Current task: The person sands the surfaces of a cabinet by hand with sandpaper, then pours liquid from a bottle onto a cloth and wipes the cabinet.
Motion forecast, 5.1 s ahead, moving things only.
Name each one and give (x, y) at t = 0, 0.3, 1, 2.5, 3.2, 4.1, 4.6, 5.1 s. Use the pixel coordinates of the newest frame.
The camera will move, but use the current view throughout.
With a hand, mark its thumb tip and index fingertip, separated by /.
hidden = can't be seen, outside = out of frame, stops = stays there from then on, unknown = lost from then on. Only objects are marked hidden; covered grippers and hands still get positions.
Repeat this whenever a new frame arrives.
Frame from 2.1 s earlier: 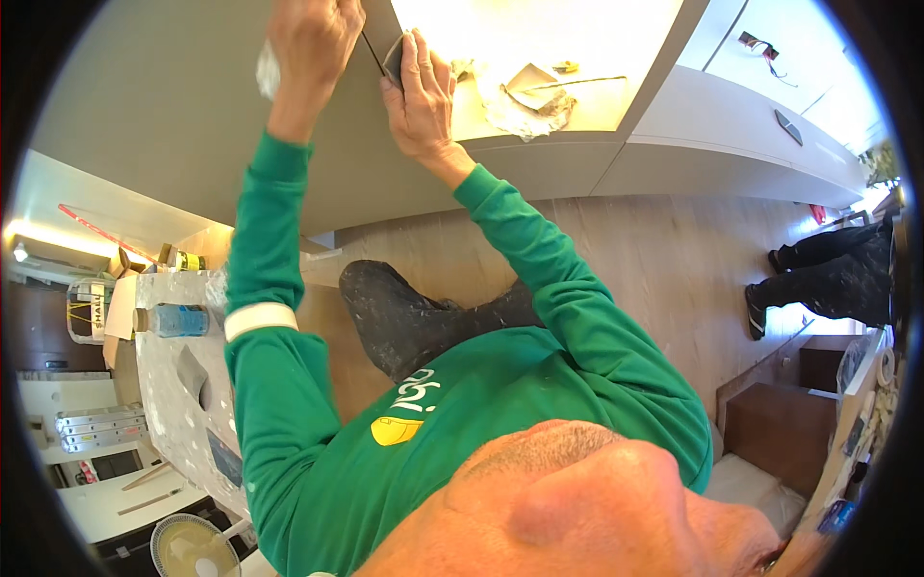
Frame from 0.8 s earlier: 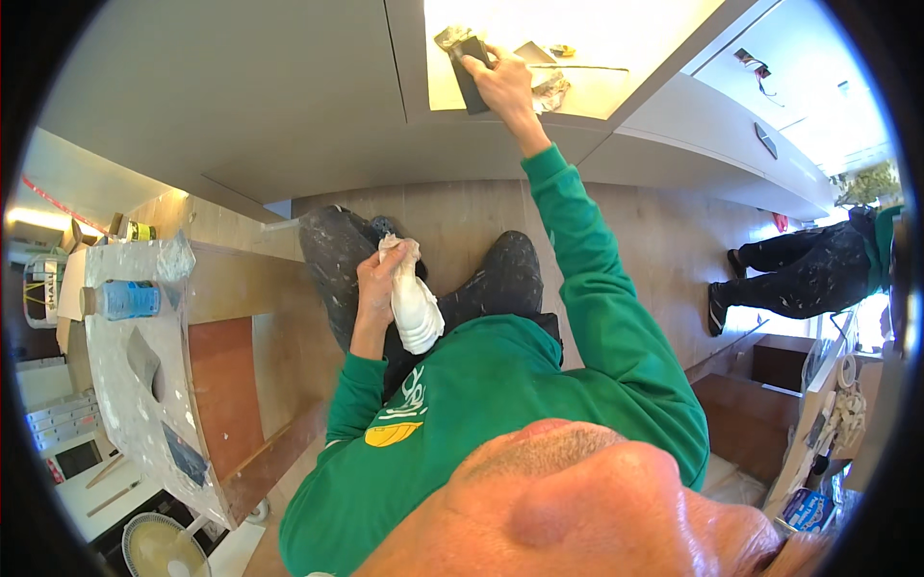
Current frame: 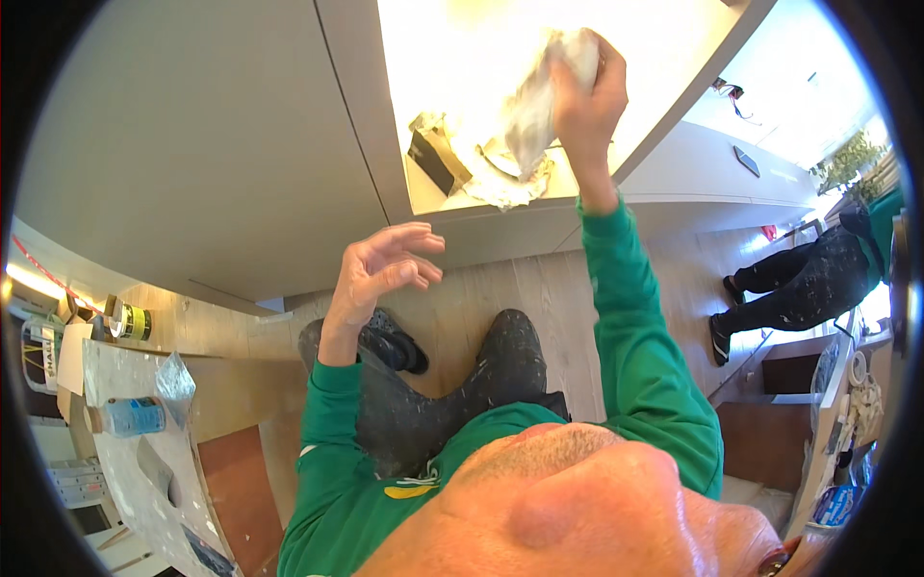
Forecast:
left hand: (404, 263)/(425, 230) (426, 295)/(421, 268) (427, 305)/(409, 278) (420, 299)/(401, 276) (413, 296)/(393, 276) (418, 299)/(397, 277) (422, 296)/(403, 271) (429, 296)/(410, 269)
right hand: (545, 63)/(572, 38) outside outside outside outside outside outside outside

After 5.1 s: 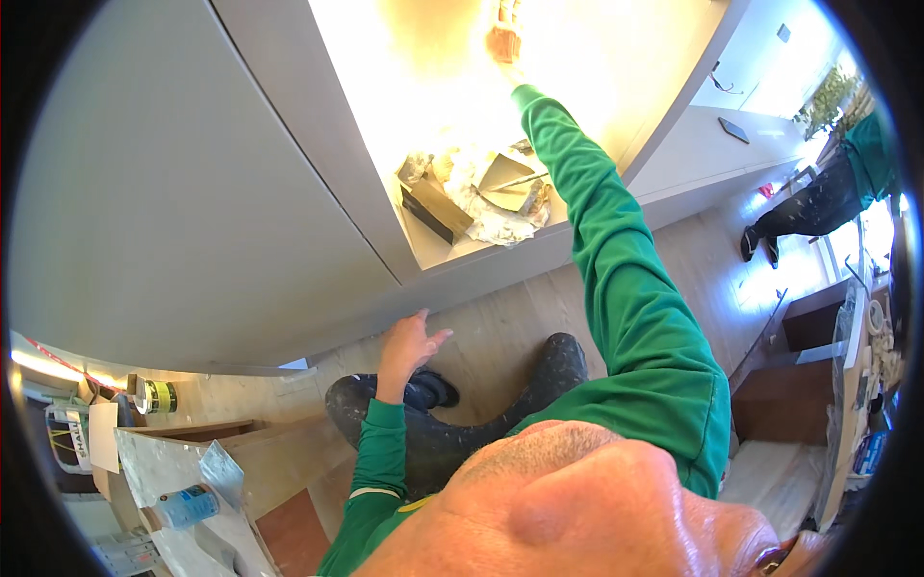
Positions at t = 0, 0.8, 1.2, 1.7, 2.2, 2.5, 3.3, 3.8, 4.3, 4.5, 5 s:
white cloth: hidden hidden (454, 63) (436, 78) (496, 320) (534, 282) (528, 269) (528, 264) stops
left hand: (448, 337)/(425, 313) (447, 338)/(423, 318) (447, 341)/(424, 321) (447, 328)/(426, 313) (486, 339)/(481, 311) (520, 315)/(517, 288) (438, 148)/(426, 149) (453, 124)/(440, 132) (445, 180)/(428, 183) (445, 189)/(429, 188) (470, 152)/(470, 149)
right hand: (482, 13)/outside (428, 18)/(406, 1) (445, 56)/(420, 45) (440, 79)/(413, 72) (504, 281)/(492, 255) (525, 305)/(518, 250) (526, 260)/(520, 233) (525, 253)/(524, 236) (530, 249)/(524, 224) stops

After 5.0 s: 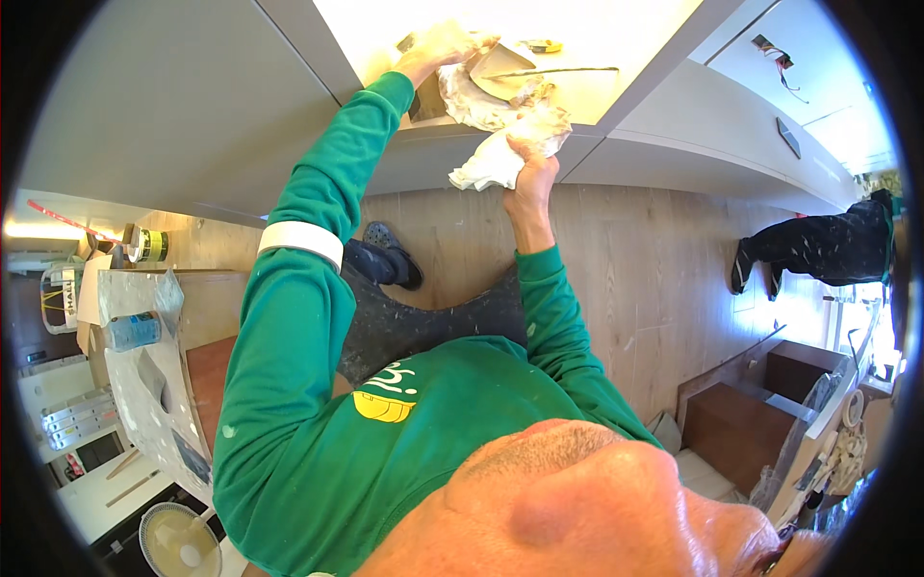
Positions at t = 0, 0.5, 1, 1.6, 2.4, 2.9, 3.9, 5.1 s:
white cloth: (505, 150) (505, 148) (506, 140) (517, 140) (523, 138) (562, 249) (499, 281) (536, 225)
putty tub with plastic liner and putty knife: (494, 85) (494, 85) (494, 85) (494, 85) (499, 75) (517, 183) (469, 258) (457, 241)
left hand: (482, 40)/(486, 39) (505, 36)/(500, 28) (485, 32)/(500, 23) (503, 39)/(502, 24) (476, 35)/(487, 23) (514, 115)/(487, 140) (442, 244)/(442, 252) (448, 167)/(434, 142)
right hand: (511, 137)/(517, 118) (510, 132)/(515, 119) (516, 124)/(524, 106) (525, 124)/(534, 105) (535, 127)/(543, 97) (571, 240)/(579, 200) (494, 272)/(491, 268) (534, 221)/(521, 195)

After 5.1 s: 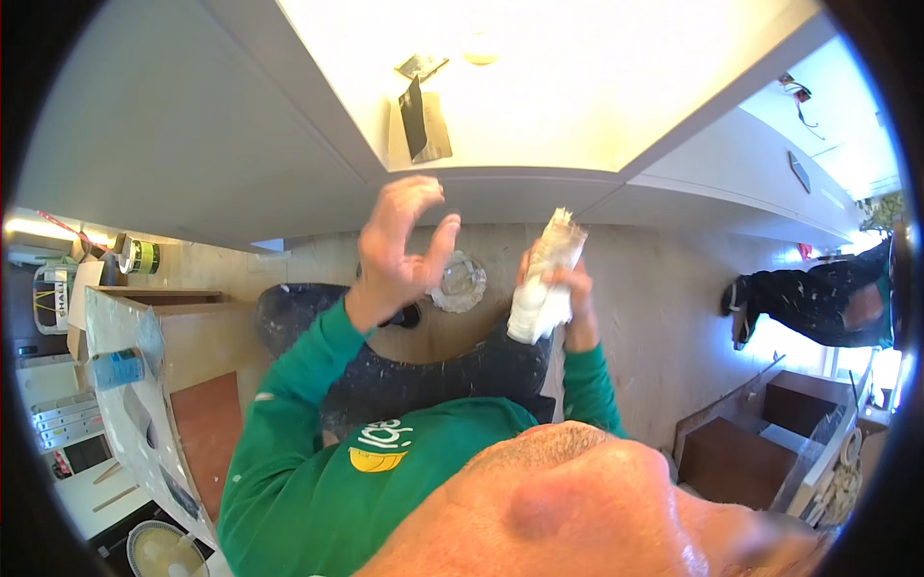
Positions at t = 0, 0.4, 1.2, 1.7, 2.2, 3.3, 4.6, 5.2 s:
white cloth: (546, 277) (522, 102) (526, 272) (549, 294) (560, 328) outside outside outside
dark sanding sponge: (420, 123) (465, 80) hidden hidden (536, 258) (510, 228) stops
small clear plastic cup: (481, 49) (513, 143) (536, 232) stops
left hand: (452, 216)/(437, 187) (432, 93)/(412, 38) (446, 60)/(436, 60) (448, 65)/(426, 47) (535, 278)/(524, 240) (409, 210)/(402, 176) (417, 231)/(413, 215) (423, 232)/(418, 215)
right hand: (544, 272)/(530, 242) (486, 63)/(472, 53) (526, 249)/(534, 245) (558, 279)/(557, 276) (576, 313)/(571, 309) outside outside outside

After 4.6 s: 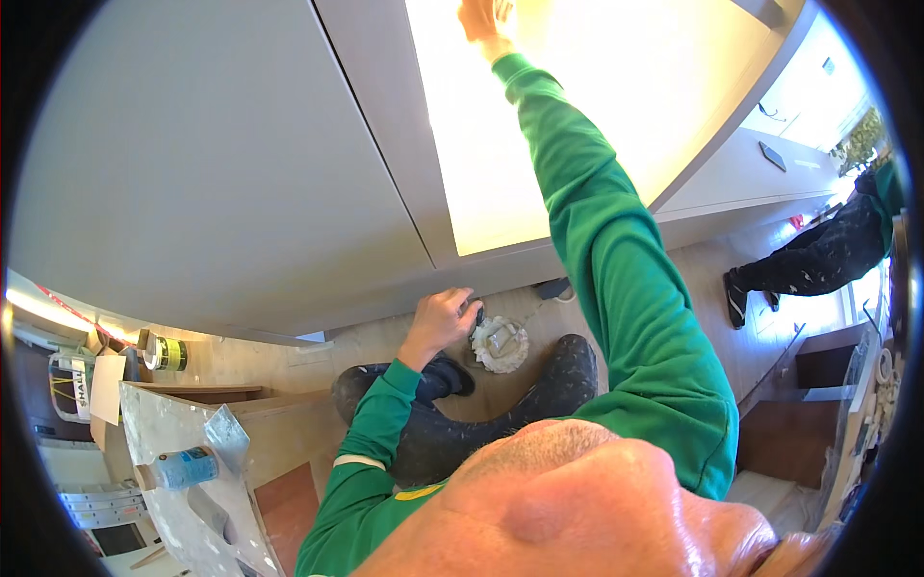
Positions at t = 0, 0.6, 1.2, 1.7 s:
white cloth: (504, 17) (461, 4) hidden hidden
right hand: (465, 27)/outside outside outside outside

